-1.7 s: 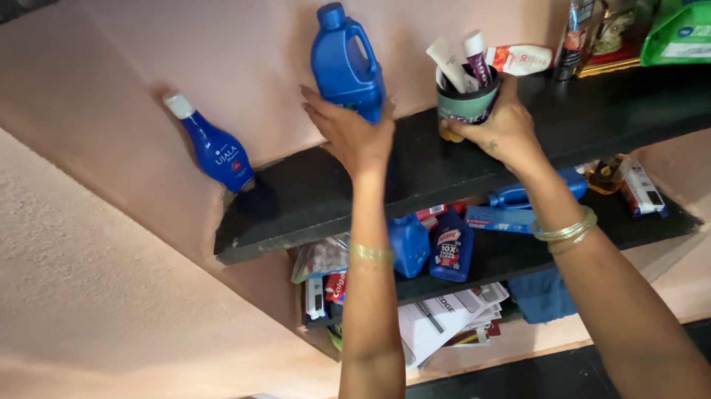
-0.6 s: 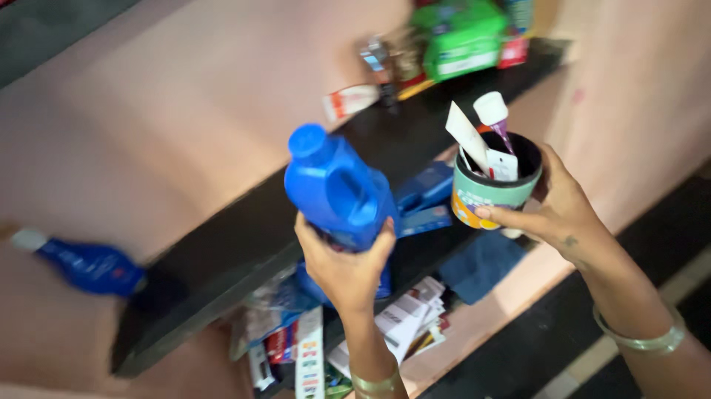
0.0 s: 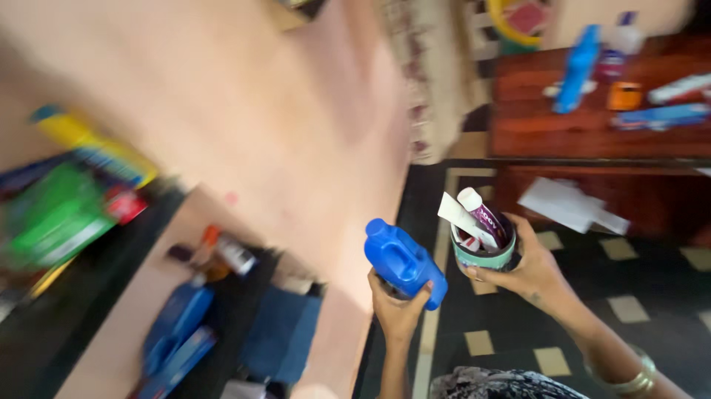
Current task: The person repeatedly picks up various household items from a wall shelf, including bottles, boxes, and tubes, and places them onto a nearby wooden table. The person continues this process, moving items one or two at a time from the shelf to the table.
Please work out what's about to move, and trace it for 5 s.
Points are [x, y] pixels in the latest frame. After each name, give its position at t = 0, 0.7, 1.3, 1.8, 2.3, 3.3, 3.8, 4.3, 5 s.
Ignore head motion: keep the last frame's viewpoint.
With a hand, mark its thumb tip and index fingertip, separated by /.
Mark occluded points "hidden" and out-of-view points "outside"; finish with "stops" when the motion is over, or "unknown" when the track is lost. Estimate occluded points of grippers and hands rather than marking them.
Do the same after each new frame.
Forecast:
blue bottle with handle: [404, 264] [578, 149] [594, 111] [585, 116] stops
green cup holding tubes: [484, 242] [678, 171] [696, 94] [683, 62] [630, 80] hidden hidden hidden hidden
left hand: [430, 283]/[387, 259] [590, 172]/[556, 148] [606, 129]/[575, 116] [602, 126]/[572, 121] [595, 132]/[555, 128] [449, 187]/[425, 194] [380, 226]/[357, 232] [281, 244]/[250, 249] [139, 308]/[115, 310]
right hand: [473, 272]/[500, 216] [646, 192]/[706, 172] [671, 118]/outside [663, 82]/[698, 63] [614, 100]/[643, 84] [522, 94]/[527, 82] [403, 187]/[400, 182] [279, 221]/[273, 214] [113, 289]/[111, 275]

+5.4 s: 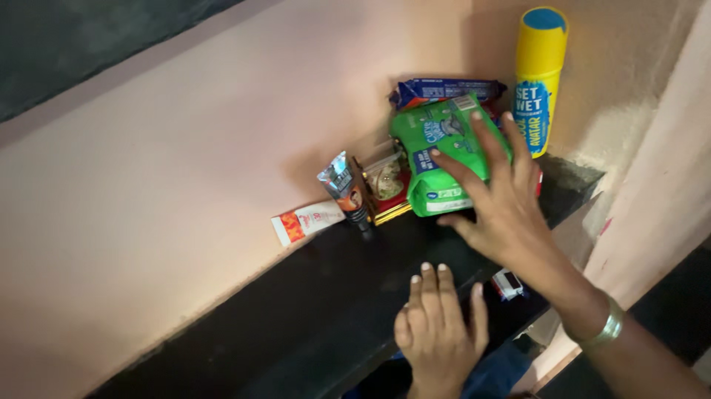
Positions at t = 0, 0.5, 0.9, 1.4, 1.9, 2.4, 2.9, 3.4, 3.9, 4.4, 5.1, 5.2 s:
green Whisper pack: [450, 153] [472, 156] [516, 147] [417, 288] [331, 284] [325, 310] outside hidden hidden hidden hidden hidden
small idol in gold-trimmed glass case: [386, 184] [386, 184] [386, 184] [386, 184] [389, 189] [473, 237] outside hidden hidden hidden outside hidden
left hand: [473, 285]/[436, 265] [490, 284]/[450, 260] [490, 274]/[451, 257] [439, 335]/[292, 313] [369, 314]/[264, 337] [429, 312]/[315, 310] outside/[684, 290] outside unknown
right hand: [446, 218]/[441, 155] [484, 214]/[471, 160] [526, 212]/[527, 155] [504, 331]/[458, 209] [389, 206]/[394, 140] [486, 277]/[497, 211] outside unknown

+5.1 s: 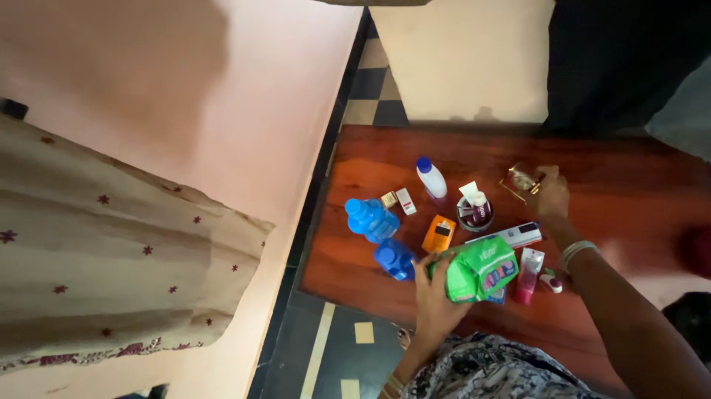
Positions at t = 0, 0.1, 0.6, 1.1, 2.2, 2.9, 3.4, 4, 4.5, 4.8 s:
green Whisper pack: [481, 269] [491, 261] [578, 211] [594, 197] stops
small idol in gold-trimmed glass case: [521, 183] [523, 183] [532, 196] stops
left hand: [476, 292]/[451, 252] [484, 283]/[456, 242] [536, 247]/[498, 210] [513, 277]/[499, 256] outside/[200, 383] outside outside outside outside outside
right hand: [517, 188]/[544, 168] [519, 188]/[545, 162] [608, 214]/[603, 210] [604, 197]/[609, 204] outside outside outside outside outside outside

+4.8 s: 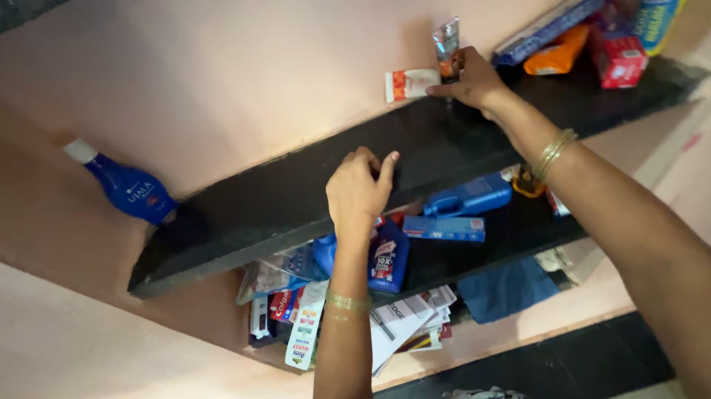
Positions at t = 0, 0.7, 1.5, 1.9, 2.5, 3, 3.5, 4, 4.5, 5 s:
white and orange sunscreen tube: [411, 84] [401, 78] [455, 55] [639, 176] outside hidden hidden hidden hidden hidden
dark silver and orange tube: [448, 51] [433, 78] [492, 49] [689, 204] outside hidden hidden hidden hidden hidden
blue Ujala bottle with white cap: [131, 188] [131, 188] [170, 179] [392, 274] outside hidden hidden hidden hidden hidden
left hand: [393, 153]/[372, 170] [288, 150]/[250, 139] [181, 174]/[147, 175] [415, 291]/[383, 249] outside unknown
right hand: [429, 94]/[455, 58] [425, 101]/[442, 76] [467, 83]/[477, 67] [611, 220]/[624, 177] outside unknown

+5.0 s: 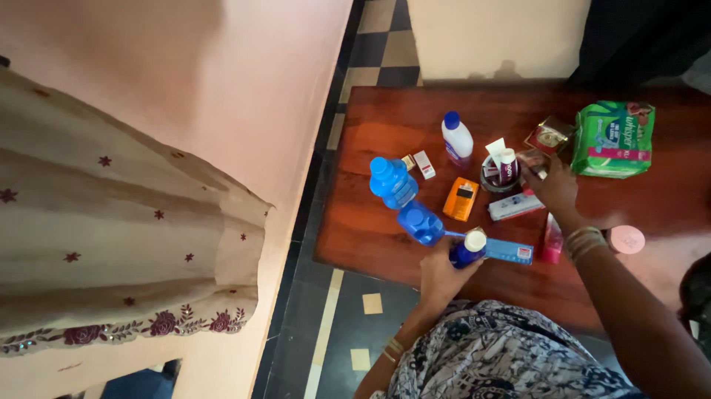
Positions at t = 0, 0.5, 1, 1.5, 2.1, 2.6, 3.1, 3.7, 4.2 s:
dark silver and orange tube: [532, 162] [509, 146] [509, 146] [509, 146] hidden hidden hidden hidden hidden
blue Ujala bottle with white cap: [468, 249] [513, 239] [568, 167] [556, 164] [590, 155] stops
left hand: [481, 259]/[462, 241] [518, 252]/[506, 222] [516, 255]/[495, 226] [485, 254]/[472, 239] [351, 329]/[346, 321] outside outside outside outside
right hand: [521, 171]/[548, 151] [514, 252]/[518, 226] [557, 174]/[578, 159] [550, 170]/[576, 145] [385, 303]/[385, 289] outside outside outside outside

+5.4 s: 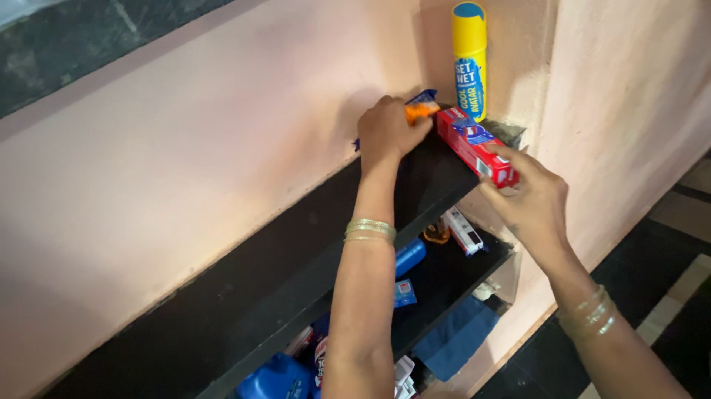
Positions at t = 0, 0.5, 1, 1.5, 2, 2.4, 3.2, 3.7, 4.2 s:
red toothpaste box: [477, 146] [582, 193] outside outside hidden hidden outside outside outside
orange Santoor soap bar: [419, 112] [436, 111] [633, 332] outside outside outside outside outside outside
left hand: [425, 120]/[403, 112] [431, 114]/[412, 125] [581, 309]/[598, 315] outside outside outside outside outside outside
right hand: [484, 178]/[492, 146] [613, 239]/[629, 207] outside outside unknown

